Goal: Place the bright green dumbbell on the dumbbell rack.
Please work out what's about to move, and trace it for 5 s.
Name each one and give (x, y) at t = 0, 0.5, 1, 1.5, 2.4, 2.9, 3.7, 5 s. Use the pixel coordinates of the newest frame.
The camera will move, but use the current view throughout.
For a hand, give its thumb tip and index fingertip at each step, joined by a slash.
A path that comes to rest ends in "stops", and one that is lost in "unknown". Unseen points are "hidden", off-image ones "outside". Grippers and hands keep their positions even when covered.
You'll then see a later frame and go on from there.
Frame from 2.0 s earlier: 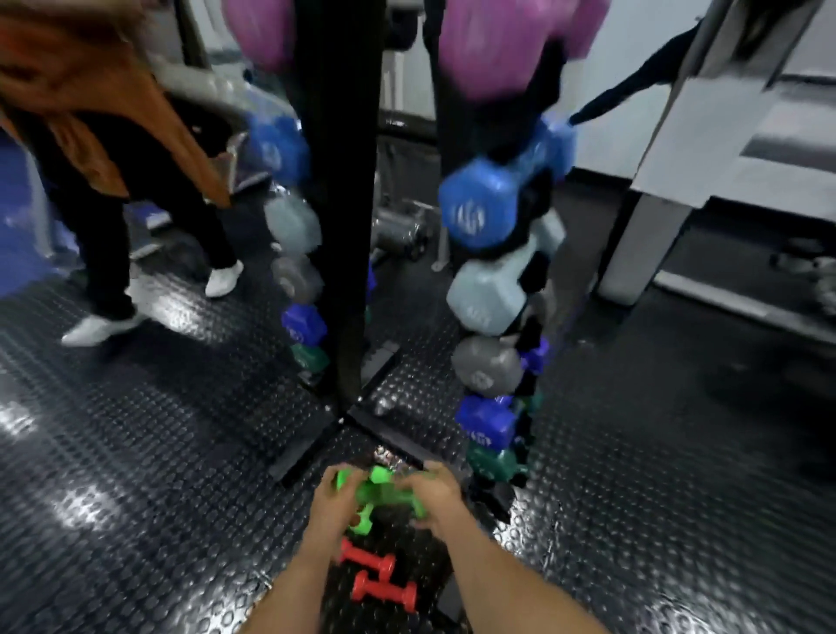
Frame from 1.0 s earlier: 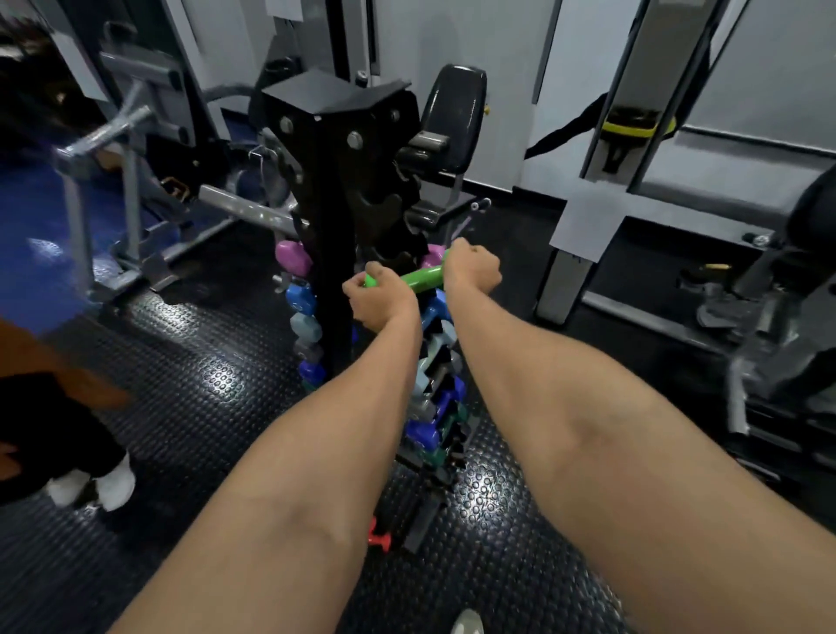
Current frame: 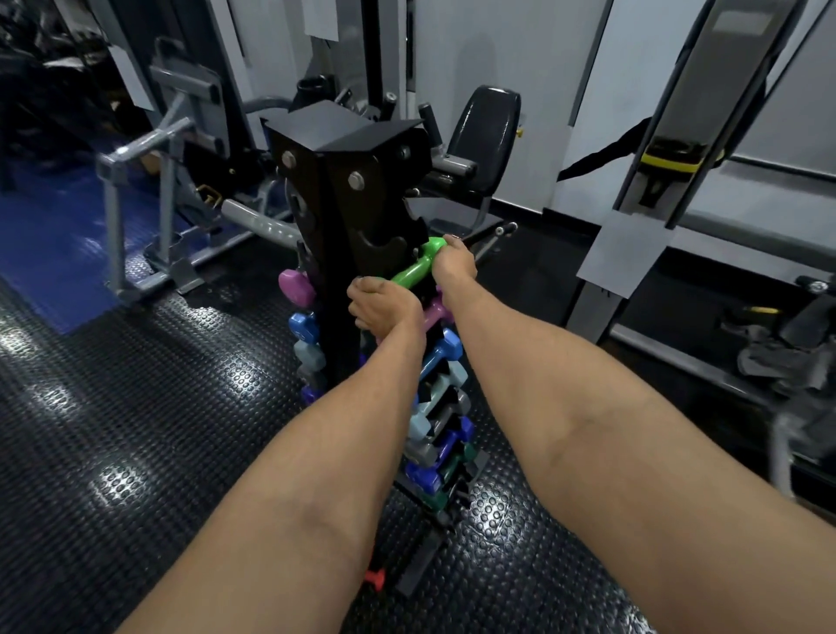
bright green dumbbell: (413, 272) (402, 291) stops
bright green dumbbell: (357, 511) (357, 511) (357, 511) (357, 511) (359, 507) (326, 477) (217, 319) (319, 231)
left hand: (357, 283)/(363, 282) (349, 285)/(361, 297) (286, 359)/(297, 379) (315, 466)/(314, 479) (363, 524)/(351, 514) (312, 475)/(314, 473) (192, 288)/(205, 297) (337, 173)/(356, 199)
right hand: (445, 257)/(442, 235) (449, 302)/(440, 307) (341, 367)/(327, 386) (345, 471)/(343, 472) (356, 496)/(368, 486) (335, 466)/(340, 471) (232, 307)/(249, 320) (305, 242)/(311, 258)

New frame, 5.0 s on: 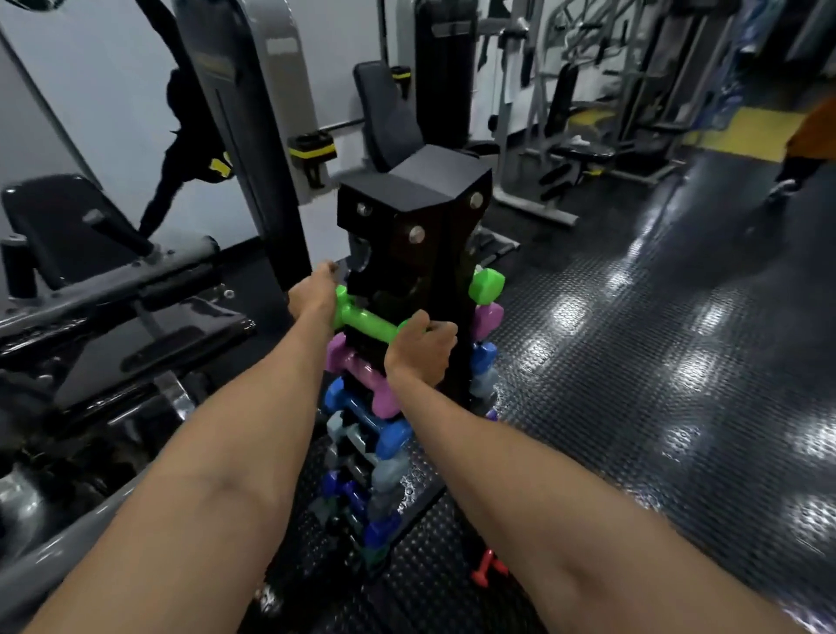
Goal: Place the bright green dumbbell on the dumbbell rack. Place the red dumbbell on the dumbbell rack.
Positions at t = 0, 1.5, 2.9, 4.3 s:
red dumbbell: (483, 566) (483, 566) (478, 555) (419, 370)
left hand: (333, 263)/(339, 282) (356, 488)/(358, 503) (481, 571)/(476, 566) (337, 334)/(351, 344)
right hand: (423, 315)/(425, 328) (491, 432)/(490, 452) (488, 540)/(491, 541) (462, 345)/(433, 360)

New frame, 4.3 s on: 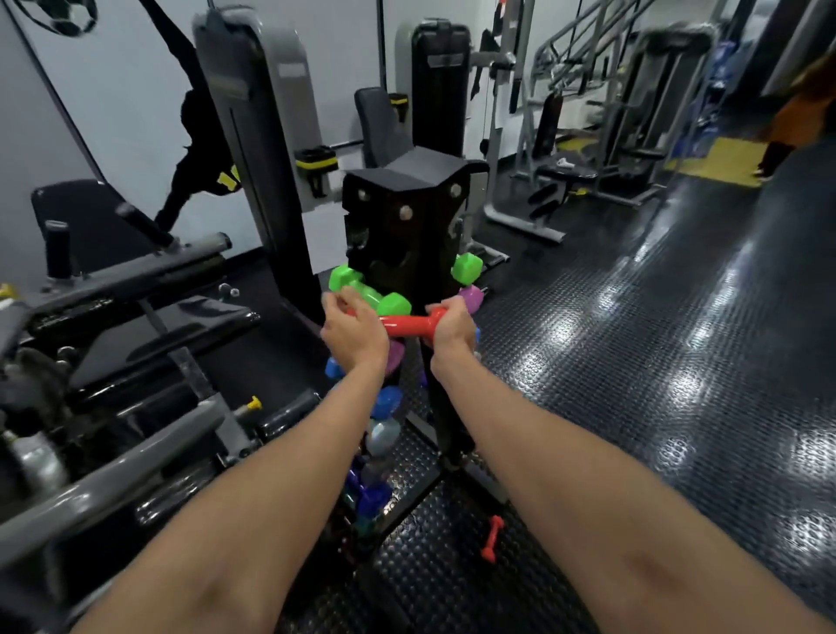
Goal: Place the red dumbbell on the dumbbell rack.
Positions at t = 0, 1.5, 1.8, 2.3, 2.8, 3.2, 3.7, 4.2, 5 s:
red dumbbell: (406, 325) (368, 241) (373, 244) (386, 257) stops
red dumbbell: (492, 537) (492, 537) (492, 537) (492, 537) (492, 537) (492, 537) (488, 537) (522, 471) (601, 296)
left hand: (340, 286)/(351, 297) (329, 180)/(366, 224) (331, 213)/(343, 233) (359, 377)/(358, 394) (465, 455)/(460, 466) (478, 527)/(480, 534) (491, 545)/(485, 551) (513, 460)/(515, 470) (579, 280)/(585, 293)
right hand: (440, 299)/(416, 307) (420, 243)/(427, 233) (427, 241)/(431, 243) (516, 361)/(509, 350) (526, 454)/(520, 454) (504, 508)/(515, 496) (492, 524)/(494, 517) (524, 449)/(524, 454) (604, 275)/(603, 283)

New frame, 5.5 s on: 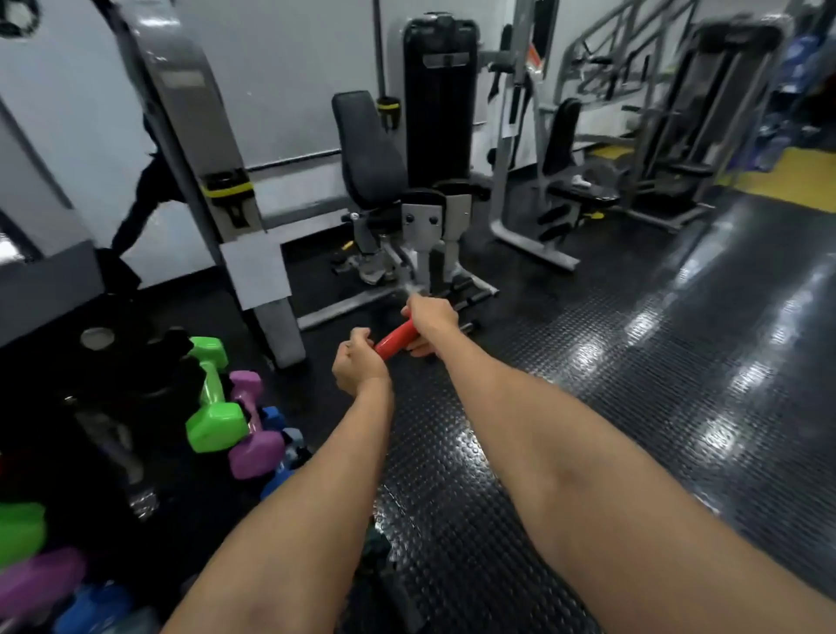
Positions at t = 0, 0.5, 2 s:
red dumbbell: (397, 339) (326, 309) (134, 359)
left hand: (360, 326)/(373, 336) (291, 307)/(306, 313) (60, 376)/(79, 398)
right hand: (404, 307)/(402, 319) (321, 276)/(327, 287) (121, 298)/(115, 341)

